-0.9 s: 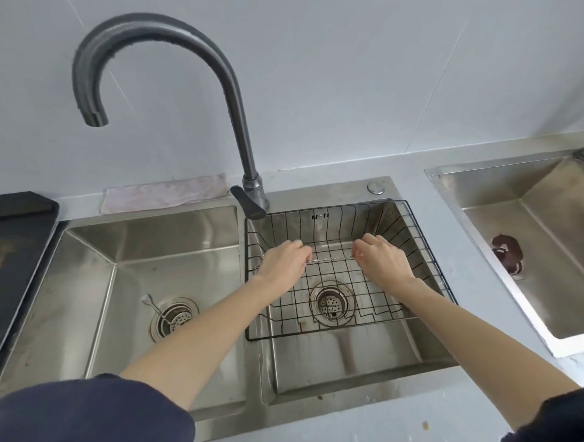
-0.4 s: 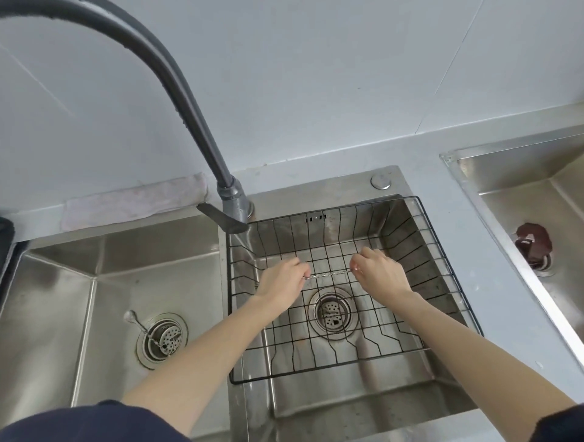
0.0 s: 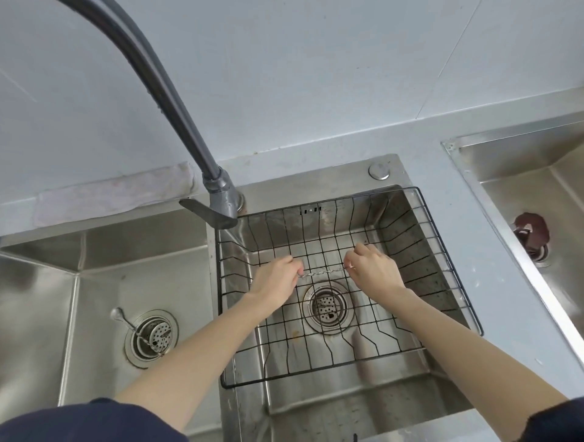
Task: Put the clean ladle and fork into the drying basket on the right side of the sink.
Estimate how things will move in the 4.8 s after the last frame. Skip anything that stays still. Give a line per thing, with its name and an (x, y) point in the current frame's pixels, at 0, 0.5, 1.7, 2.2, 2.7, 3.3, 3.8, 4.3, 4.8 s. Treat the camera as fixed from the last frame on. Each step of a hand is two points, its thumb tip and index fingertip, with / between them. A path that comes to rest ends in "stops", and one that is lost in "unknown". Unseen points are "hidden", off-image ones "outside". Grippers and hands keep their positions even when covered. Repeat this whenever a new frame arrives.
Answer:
long twisted metal bar spoon with fork end: (147, 341) (147, 341) (147, 341) (147, 341) (145, 350) (145, 351) (122, 353) (103, 348) (188, 325)
left hand: (294, 269)/(300, 268) (285, 270)/(289, 265) (84, 361)/(97, 323) (108, 361)/(127, 336) (126, 347)/(145, 328) (132, 339)/(146, 332) (104, 340)/(122, 330) (71, 349)/(91, 334) (160, 326)/(175, 311)
right hand: (351, 262)/(349, 261) (341, 268)/(335, 256) (140, 354)/(147, 325) (156, 358)/(164, 344) (168, 358)/(172, 350) (170, 355)/(172, 345) (149, 351)/(153, 339) (140, 340)/(144, 330) (241, 315)/(235, 306)

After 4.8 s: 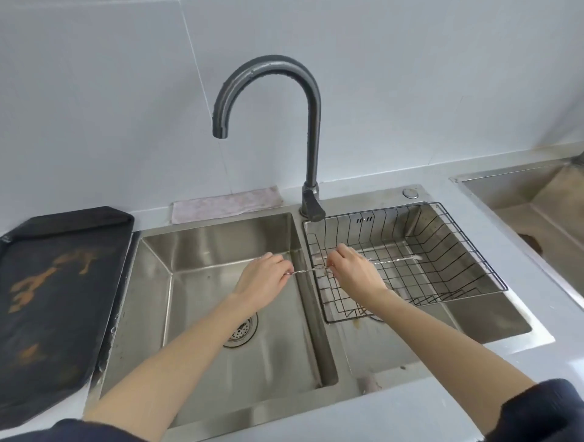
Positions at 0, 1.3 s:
long twisted metal bar spoon with fork end: (306, 271) (374, 289)
left hand: (293, 266)/(296, 262) (361, 280)/(362, 282)
right hand: (343, 263)/(335, 260) (403, 271)/(400, 273)

